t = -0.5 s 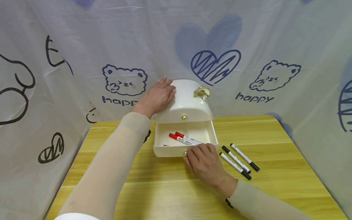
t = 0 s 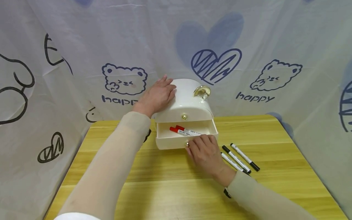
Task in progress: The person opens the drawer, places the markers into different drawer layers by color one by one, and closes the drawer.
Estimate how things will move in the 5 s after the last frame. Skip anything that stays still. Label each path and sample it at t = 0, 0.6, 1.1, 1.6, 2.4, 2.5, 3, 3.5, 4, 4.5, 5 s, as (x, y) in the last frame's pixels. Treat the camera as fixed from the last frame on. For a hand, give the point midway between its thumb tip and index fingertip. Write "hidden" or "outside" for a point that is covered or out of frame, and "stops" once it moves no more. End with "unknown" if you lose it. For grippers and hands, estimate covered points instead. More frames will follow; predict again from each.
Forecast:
right hand: (186, 142) (186, 136) (186, 132) (184, 129) (184, 128) (184, 128) (185, 128) (185, 129) (185, 130) (187, 134) (185, 140)

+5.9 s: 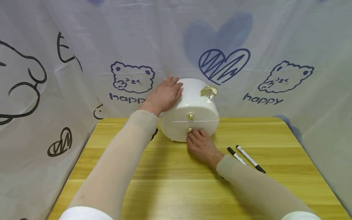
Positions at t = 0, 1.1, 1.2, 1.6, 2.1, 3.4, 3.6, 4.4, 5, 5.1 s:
white curved-base drawer with gold knob: (186, 139) (186, 139) (186, 139) (186, 139) (189, 139) (189, 139) (189, 141) (191, 145) stops
right hand: (189, 137) (188, 138) (188, 138) (189, 138) (188, 139) (189, 141) (189, 144) (190, 153) stops

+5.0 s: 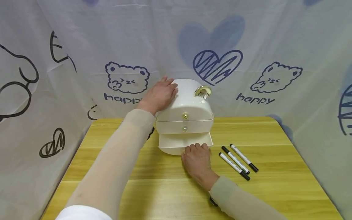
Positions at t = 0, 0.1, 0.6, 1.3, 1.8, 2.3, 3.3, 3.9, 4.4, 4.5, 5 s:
right hand: (186, 152) (186, 152) (186, 152) (186, 154) (187, 164) (188, 164) (197, 152) (232, 139) (241, 146) (241, 148) (238, 152)

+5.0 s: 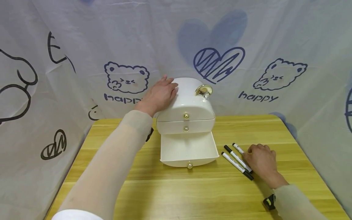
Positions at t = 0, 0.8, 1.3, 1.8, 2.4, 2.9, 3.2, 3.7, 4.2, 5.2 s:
white marker with black cap: (246, 156) (246, 156) (246, 156) (245, 152) (241, 145) (224, 142) (206, 142) (191, 144) (187, 144) (186, 146)
right hand: (241, 151) (240, 154) (240, 155) (240, 151) (235, 145) (220, 142) (204, 143) (191, 143) (188, 145) (186, 142)

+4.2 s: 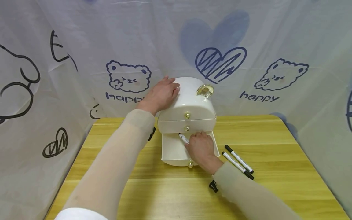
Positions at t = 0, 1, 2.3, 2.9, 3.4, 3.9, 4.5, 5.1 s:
white marker with black cap: (239, 159) (239, 159) (239, 159) (239, 159) (238, 158) (238, 158) (244, 155) (247, 152)
right hand: (188, 144) (187, 142) (233, 147) (236, 148) (234, 152) (234, 155) (238, 154) (242, 150)

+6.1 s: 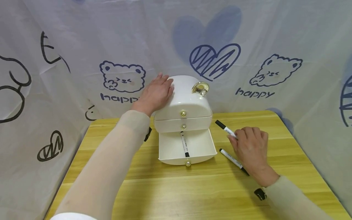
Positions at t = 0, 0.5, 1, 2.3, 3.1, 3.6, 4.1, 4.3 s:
white marker with black cap: (234, 135) (216, 137) (201, 141) (183, 144) stops
right hand: (229, 133) (213, 135) (201, 141) (205, 135) (228, 137) (236, 148) (231, 154) (230, 155)

